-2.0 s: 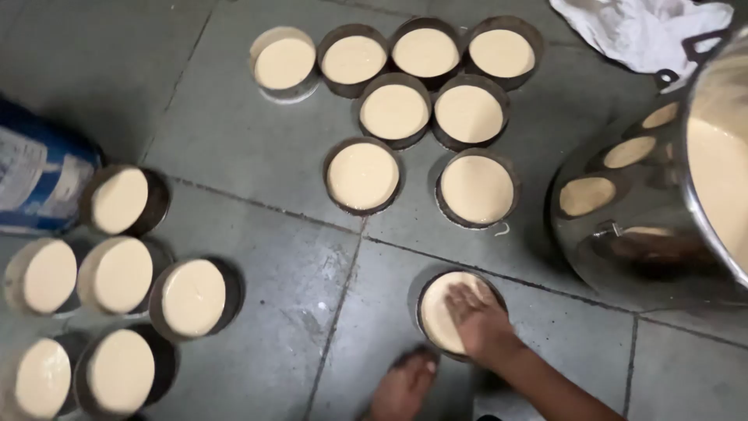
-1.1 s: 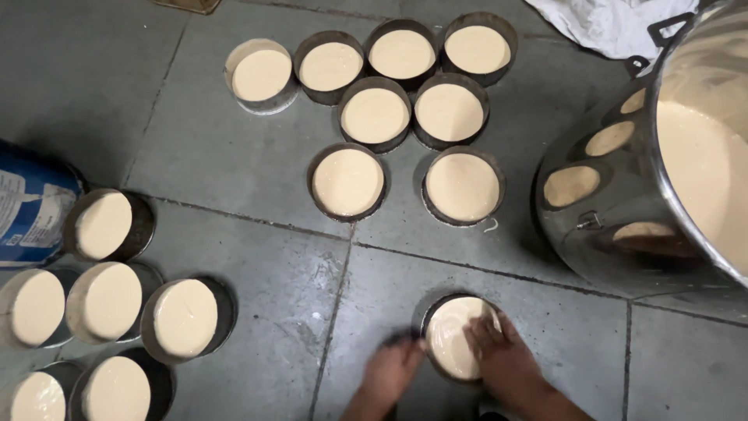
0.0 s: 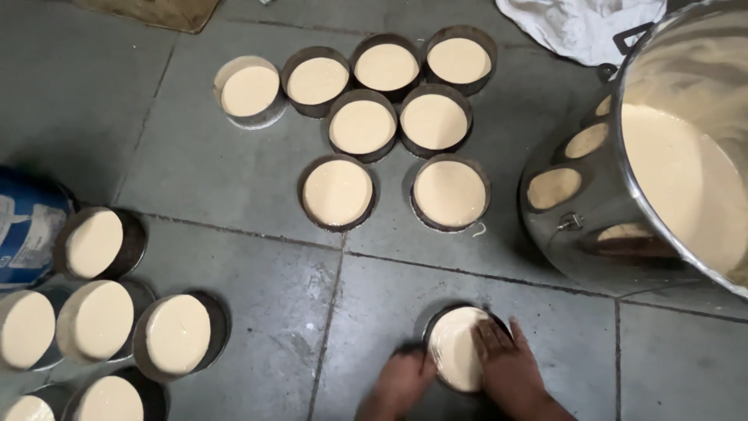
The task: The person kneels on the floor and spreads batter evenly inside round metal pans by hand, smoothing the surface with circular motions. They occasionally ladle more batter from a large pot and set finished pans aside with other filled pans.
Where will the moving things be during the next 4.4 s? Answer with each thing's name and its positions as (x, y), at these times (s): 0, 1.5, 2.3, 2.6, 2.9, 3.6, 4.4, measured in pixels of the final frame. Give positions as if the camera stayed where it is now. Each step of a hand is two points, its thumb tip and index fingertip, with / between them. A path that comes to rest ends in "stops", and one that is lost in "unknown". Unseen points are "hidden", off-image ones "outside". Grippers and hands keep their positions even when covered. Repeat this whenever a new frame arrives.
round metal pan of batter: (466, 347) (464, 349) (473, 346) (472, 346) (479, 345) (481, 347) (475, 339)
left hand: (434, 355)/(426, 360) (429, 354)/(420, 356) (443, 362)/(434, 365) (442, 375)/(441, 384) (440, 345)/(430, 348) (444, 341)/(431, 345) (438, 347)/(427, 349)
right hand: (486, 364)/(474, 325) (475, 366)/(462, 323) (489, 364)/(477, 329) (483, 366)/(469, 320) (480, 359)/(462, 319) (475, 368)/(455, 327) (469, 351)/(456, 316)

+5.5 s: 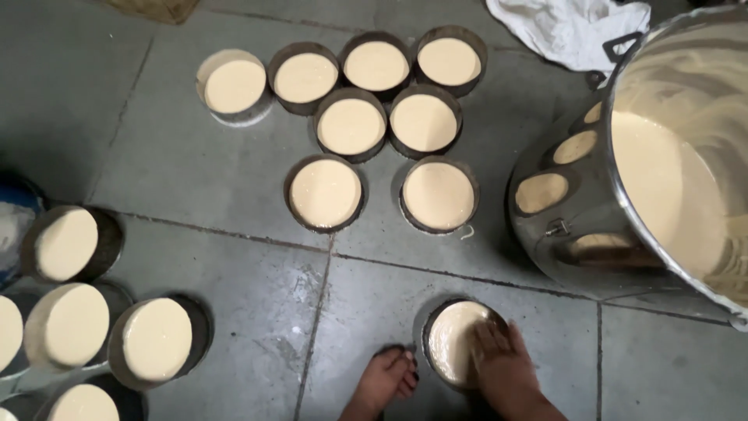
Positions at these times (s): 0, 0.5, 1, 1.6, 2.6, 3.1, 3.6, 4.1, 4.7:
right hand: (482, 362)/(472, 332) (482, 380)/(474, 352) unknown

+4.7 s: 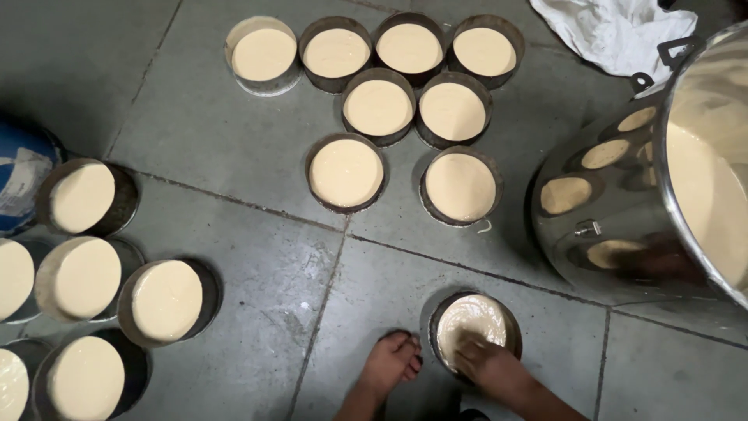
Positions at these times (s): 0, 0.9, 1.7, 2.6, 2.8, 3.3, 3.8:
right hand: (470, 366)/(460, 354) (495, 361)/(478, 345) (484, 358)/(485, 352) (501, 323)/(510, 329) (496, 335)/(507, 334) (488, 347)/(479, 333) (489, 345)/(479, 335)

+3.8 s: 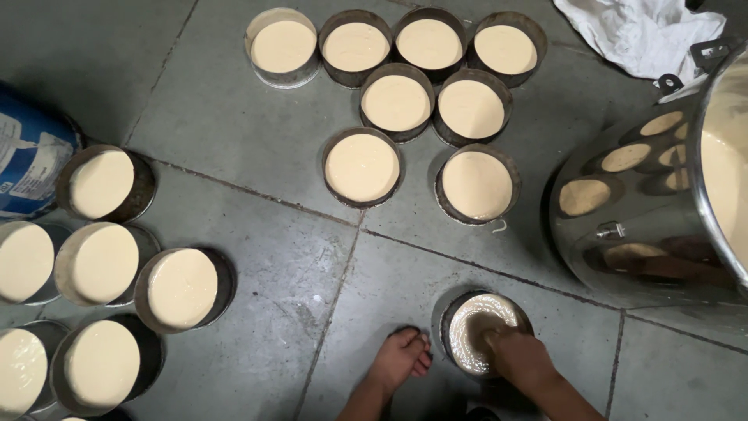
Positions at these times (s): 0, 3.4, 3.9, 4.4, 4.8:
round metal pan of batter: (361, 167) (361, 167) (361, 167) (286, 164) (272, 154)
left hand: (421, 340)/(426, 350) (295, 391)/(302, 395) (323, 276)/(318, 284) (313, 263)/(304, 266) (309, 262)/(306, 273)

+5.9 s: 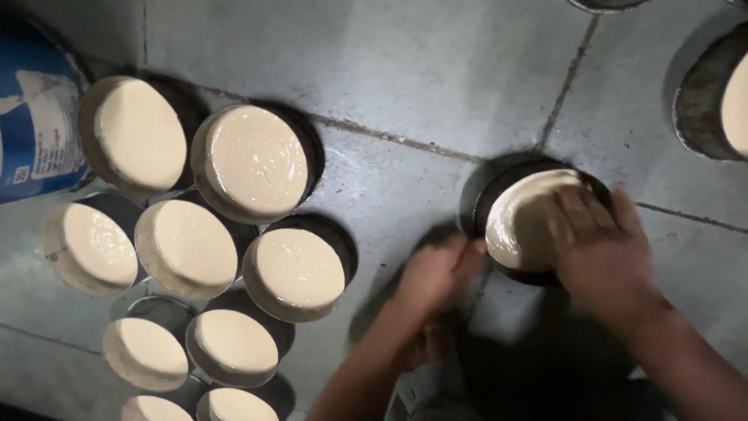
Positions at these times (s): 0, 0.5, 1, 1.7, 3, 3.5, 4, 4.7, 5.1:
round metal pan of batter: (545, 221) (529, 217) (539, 218) (524, 210) (537, 216) (550, 222) (547, 215) (552, 223) (554, 228)
left hand: (481, 248)/(465, 253) (472, 235)/(451, 244) (498, 209)/(468, 218) (472, 233)/(450, 245) (495, 261)/(483, 273) (496, 216)/(473, 225) (506, 265)/(495, 279) (507, 276)/(495, 280) (504, 225)/(482, 233)
right hand: (563, 249)/(540, 199) (551, 257)/(536, 214) (534, 262)/(519, 221) (546, 243)/(535, 206) (535, 257)/(519, 216) (542, 244)/(524, 210) (559, 238)/(546, 193) (528, 260)/(511, 224) (537, 260)/(519, 219)

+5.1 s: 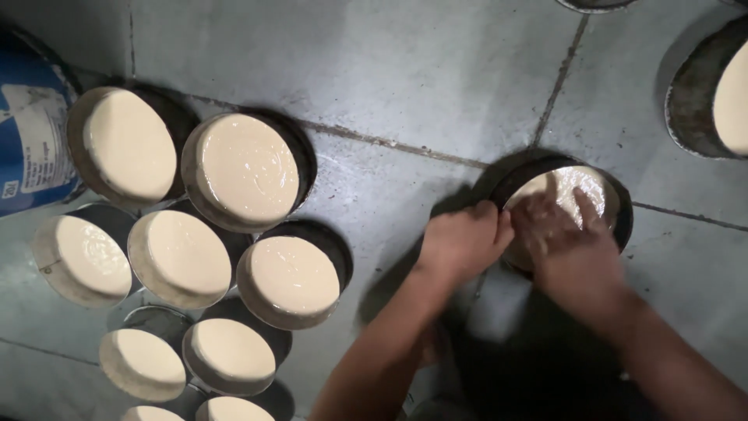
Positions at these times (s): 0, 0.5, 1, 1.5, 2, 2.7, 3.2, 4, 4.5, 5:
round metal pan of batter: (561, 218) (561, 217) (555, 200) stops
left hand: (506, 215)/(484, 224) (511, 255)/(488, 263) (502, 237)/(482, 247) (465, 201)/(453, 213) (462, 202)/(453, 212) (463, 202)/(461, 214) (461, 199)/(455, 212) (458, 199)/(450, 213) (461, 202)/(455, 216) (461, 202)/(455, 216)
right hand: (542, 249)/(522, 208) (568, 234)/(554, 193) (565, 241)/(548, 198) (558, 244)/(540, 204) (567, 252)/(551, 210) (539, 285)/(535, 248) (688, 215)/(654, 219) (580, 225)/(563, 210) (570, 214)/(556, 207) (611, 270)/(579, 247)

